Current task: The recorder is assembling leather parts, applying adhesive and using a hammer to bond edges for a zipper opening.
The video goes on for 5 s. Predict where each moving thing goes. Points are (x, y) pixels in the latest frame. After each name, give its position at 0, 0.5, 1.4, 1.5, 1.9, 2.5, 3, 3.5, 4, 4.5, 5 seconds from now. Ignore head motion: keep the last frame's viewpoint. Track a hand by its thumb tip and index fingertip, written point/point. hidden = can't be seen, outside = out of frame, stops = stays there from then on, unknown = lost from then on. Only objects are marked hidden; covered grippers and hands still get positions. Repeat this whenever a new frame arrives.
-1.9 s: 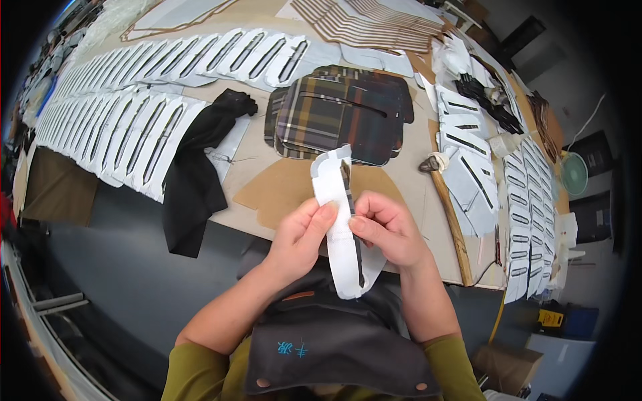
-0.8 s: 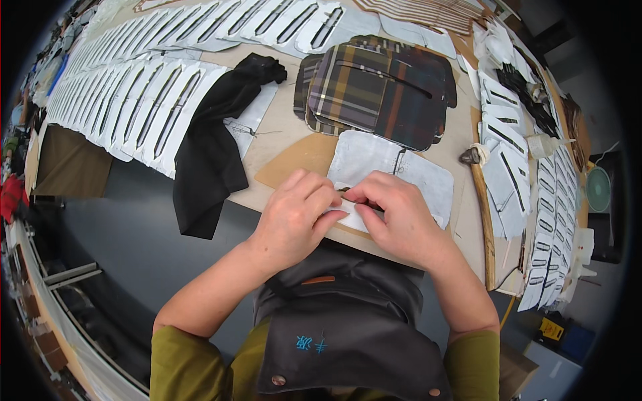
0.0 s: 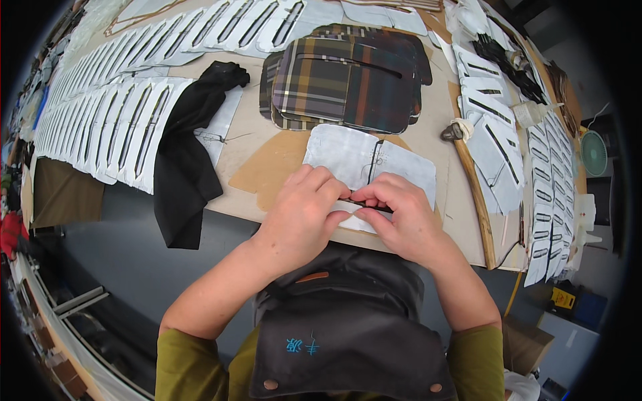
left hand: (343, 215)/(348, 197) (336, 220)/(338, 209) (358, 230)/(356, 218) (358, 229)/(356, 217) (358, 226)/(366, 211) (346, 231)/(372, 212) (341, 229)/(364, 214) (348, 226)/(363, 214) (356, 230)/(363, 225) (360, 232)/(366, 224) (355, 232)/(365, 223)
right hand: (363, 214)/(362, 202) (377, 220)/(371, 208) (386, 227)/(377, 213) (384, 228)/(375, 214) (391, 229)/(383, 214) (405, 236)/(392, 223) (401, 242)/(386, 227) (410, 242)/(405, 229) (389, 229)/(385, 207) (396, 234)/(392, 215) (470, 183)/(479, 171)

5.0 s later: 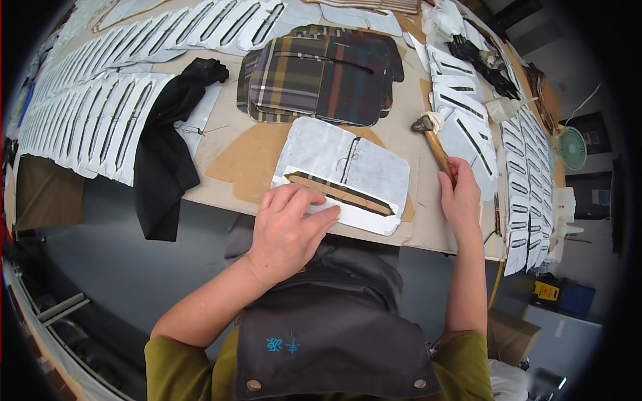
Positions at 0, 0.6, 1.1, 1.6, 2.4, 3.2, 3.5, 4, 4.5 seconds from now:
plaid slotted panel with white backing: (343, 177) (339, 179) (341, 178) (337, 179) (344, 176) (342, 179) (344, 177) (338, 196) (337, 183)
wooden-handled hammer with wrapped head: (446, 170) (393, 214) (428, 216) (424, 233) (447, 173) (438, 185) stops
left hand: (327, 223)/(336, 212) (312, 212)/(312, 209) (331, 220)/(333, 213) (336, 218)/(342, 210) (298, 194)/(299, 158) (292, 208)/(288, 170) (293, 221)/(296, 178) (278, 137)/(284, 148) (283, 136)/(292, 144)
right hand: (442, 175)/(450, 162) (392, 231)/(401, 240) (424, 225)/(420, 239) (421, 242)/(423, 253) (439, 180)/(442, 186) (306, 200)/(295, 185) (364, 214)/(363, 182) (410, 182)/(399, 180) (399, 164)/(394, 178)

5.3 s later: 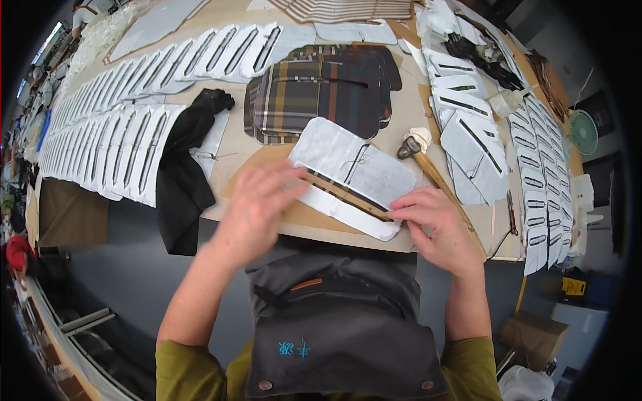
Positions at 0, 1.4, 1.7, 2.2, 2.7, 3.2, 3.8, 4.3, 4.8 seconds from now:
plaid slotted panel with white backing: (349, 178) (349, 179) (345, 183) (312, 119) (314, 111) stops
plaid slotted panel with white backing: (473, 150) (473, 150) (473, 150) (473, 150) (473, 152) (380, 171) (338, 204) (341, 205) (323, 204)
left hand: (280, 202)/(305, 186) (338, 219)/(337, 212) (325, 240)/(331, 212) (285, 90)/(279, 75) (348, 217)/(353, 205) (282, 144)/(318, 142) (346, 234)/(350, 216) (344, 239)/(351, 221) (363, 223)/(351, 199)
right hand: (411, 220)/(397, 213) (350, 205)/(351, 197) (352, 230)/(348, 209) (454, 170)/(462, 147) (462, 167)/(463, 150) (397, 233)/(402, 186) (345, 180)/(354, 165) (347, 177)/(359, 179) (347, 167)/(357, 178)

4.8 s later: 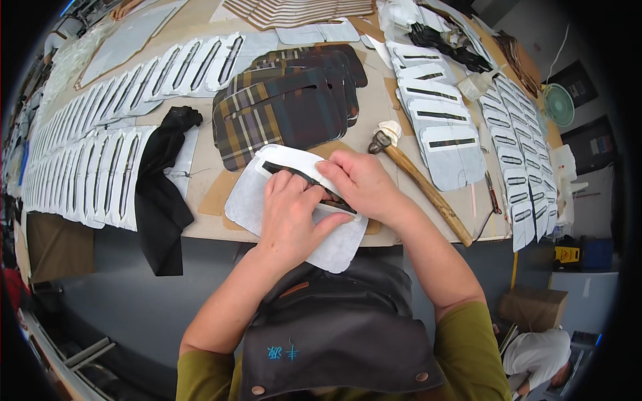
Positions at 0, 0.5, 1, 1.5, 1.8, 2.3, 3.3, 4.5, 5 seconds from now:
plaid slotted panel with white backing: (299, 208) (301, 200) (301, 205) (301, 208) (301, 210) (335, 216) (341, 218) (340, 214) (331, 210)
left hand: (341, 221)/(326, 199) (326, 209)/(320, 200) (327, 216)/(325, 208) (325, 217)/(321, 212) (325, 216)/(322, 211) (327, 212)/(325, 207) (300, 202)/(295, 176) (283, 211)/(290, 209) (268, 207)/(270, 181)
right hand: (318, 168)/(330, 177) (321, 159)/(332, 161) (372, 211)/(357, 208) (372, 209)/(362, 210) (372, 216)/(368, 220) (337, 231)/(332, 208) (312, 221)/(320, 214) (314, 210)/(321, 207) (308, 201)/(315, 200)

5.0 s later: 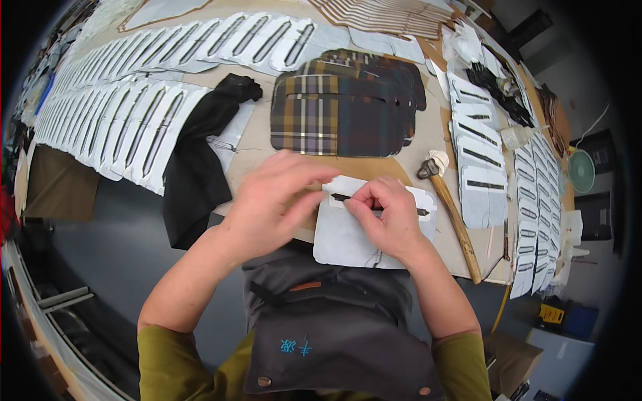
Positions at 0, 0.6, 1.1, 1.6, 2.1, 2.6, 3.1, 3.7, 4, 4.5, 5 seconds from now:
plaid slotted panel with white backing: (373, 223) (351, 223) (353, 224) (351, 226) (348, 227) (346, 228) (347, 229) (349, 229) (348, 226) (351, 227) (354, 226)
left hand: (316, 205)/(326, 180) (322, 210)/(326, 192) (332, 215)/(342, 203) (347, 227)/(357, 209) (345, 230)/(353, 215) (349, 234)/(357, 220) (345, 235)/(359, 221) (343, 237)/(358, 220) (347, 245)/(349, 226) (335, 247)/(339, 229) (317, 232)/(316, 209)
right hand: (351, 208)/(359, 209) (347, 213)/(342, 201) (364, 222)/(354, 211) (370, 226)/(367, 216) (378, 235)/(371, 225) (385, 239)/(377, 229) (400, 248)/(391, 236) (413, 250)/(400, 238) (370, 231)/(363, 213) (375, 234)/(362, 222) (336, 212)/(321, 197)

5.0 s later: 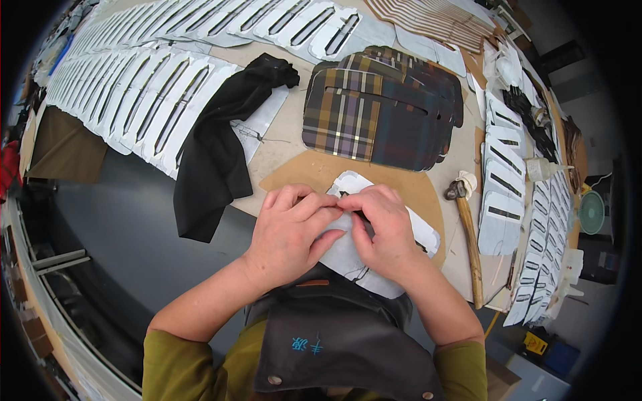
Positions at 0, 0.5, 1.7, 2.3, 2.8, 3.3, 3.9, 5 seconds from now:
plaid slotted panel with white backing: (375, 236) (375, 234) (392, 197) (391, 197) (389, 197) (389, 199) stops
left hand: (336, 235)/(338, 212) (329, 226)/(335, 210) (341, 224)/(349, 194) (340, 227)/(337, 205) (335, 222)/(333, 213) (345, 223)/(353, 205) (351, 235)/(357, 216) (365, 243)/(368, 227)
right hand: (358, 217)/(346, 200) (360, 186)/(369, 164) (362, 217)/(357, 208) (352, 211)/(357, 207) (355, 212)/(355, 208) (374, 232)/(380, 219) (377, 237)/(366, 225) (390, 246)/(385, 233)

